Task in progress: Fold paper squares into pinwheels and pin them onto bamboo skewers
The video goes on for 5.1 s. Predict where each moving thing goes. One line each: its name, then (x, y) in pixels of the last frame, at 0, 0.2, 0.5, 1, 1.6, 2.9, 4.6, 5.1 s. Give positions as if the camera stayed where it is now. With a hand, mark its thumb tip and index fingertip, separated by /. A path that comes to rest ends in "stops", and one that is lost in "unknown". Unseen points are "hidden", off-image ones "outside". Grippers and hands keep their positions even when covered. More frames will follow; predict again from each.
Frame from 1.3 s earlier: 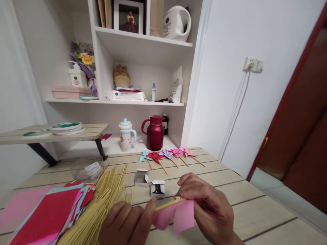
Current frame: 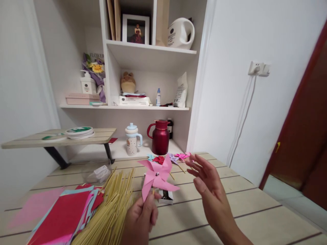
pink paper pinwheel on a skewer: (157, 176) (163, 179) (160, 183) (144, 174) (148, 175) (153, 166) (205, 154) (204, 153)
left hand: (152, 194)/(158, 199) (160, 196)/(167, 204) (162, 196)/(167, 202) (147, 189)/(152, 188) (151, 192)/(152, 191) (128, 187)/(132, 188) unknown
right hand: (196, 176)/(197, 158) (192, 171)/(187, 162) (185, 172)/(178, 171) (153, 228)/(154, 218) (153, 231)/(158, 229) (155, 210)/(161, 216) (215, 166)/(218, 164) (220, 166)/(223, 163)

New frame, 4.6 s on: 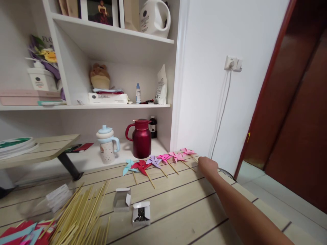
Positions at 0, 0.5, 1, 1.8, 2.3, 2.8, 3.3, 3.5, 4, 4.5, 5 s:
small white cardboard box: (122, 199) (122, 199) (122, 199) (122, 199) (119, 192) (126, 222) (135, 237) (136, 236) (125, 228) (116, 227) (127, 230)
right hand: (197, 165)/(200, 162) (202, 164)/(205, 161) (197, 156)/(194, 161) (129, 183)/(131, 175) (122, 183)/(126, 178) (133, 211)/(138, 214) (139, 214)/(141, 218) (139, 212)/(139, 216) (141, 213)/(143, 195) outside/(118, 230) (133, 221)/(130, 219)

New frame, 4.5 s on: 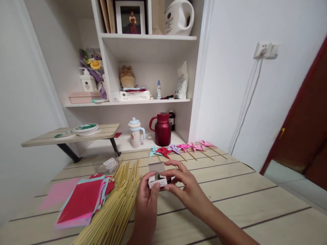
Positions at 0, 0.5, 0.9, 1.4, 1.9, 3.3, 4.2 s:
small white cardboard box: (157, 178) (164, 181) (162, 183) stops
left hand: (156, 181)/(154, 175) (163, 187)/(156, 179) (161, 185)/(149, 170) (158, 184)/(152, 170) (160, 186)/(155, 173) (160, 184)/(158, 178) (160, 185)/(158, 178)
right hand: (164, 185)/(161, 177) (171, 172)/(167, 174) (169, 177)/(164, 175) (169, 177)/(160, 174) (169, 177)/(165, 176) (169, 181)/(162, 181) (171, 182)/(162, 182)

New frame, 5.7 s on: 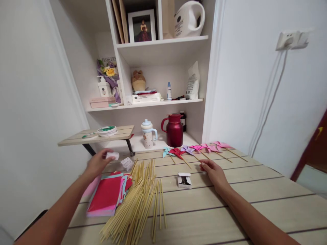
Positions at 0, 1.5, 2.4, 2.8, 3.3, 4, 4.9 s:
small white cardboard box: (112, 156) (119, 164) stops
left hand: (114, 156)/(113, 153) (180, 190)/(186, 189) (175, 190)/(178, 181) (178, 194)/(180, 183) stops
right hand: (201, 164)/(200, 162) (187, 179)/(184, 174) (187, 174)/(185, 177) (191, 178)/(195, 181) (187, 182)/(183, 181) (193, 183)/(190, 185) (186, 186)/(183, 181)

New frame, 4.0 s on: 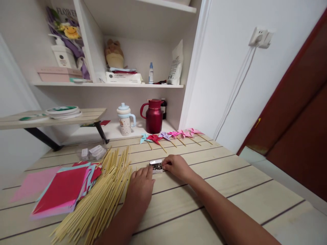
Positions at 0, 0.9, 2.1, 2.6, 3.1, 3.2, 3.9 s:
small white box of metal pins: (157, 166) (157, 167) (151, 158) stops
left hand: (150, 180)/(153, 168) (151, 180)/(154, 169) (141, 167)/(146, 164) (143, 169)/(147, 165) (153, 176)/(159, 173) (154, 178)/(161, 174) (67, 203)/(77, 188)
right hand: (166, 167)/(163, 169) (159, 170)/(157, 165) (156, 167)/(152, 150) (162, 167)/(159, 153) (164, 154)/(162, 149) (160, 160)/(157, 162) (151, 188)/(147, 188)

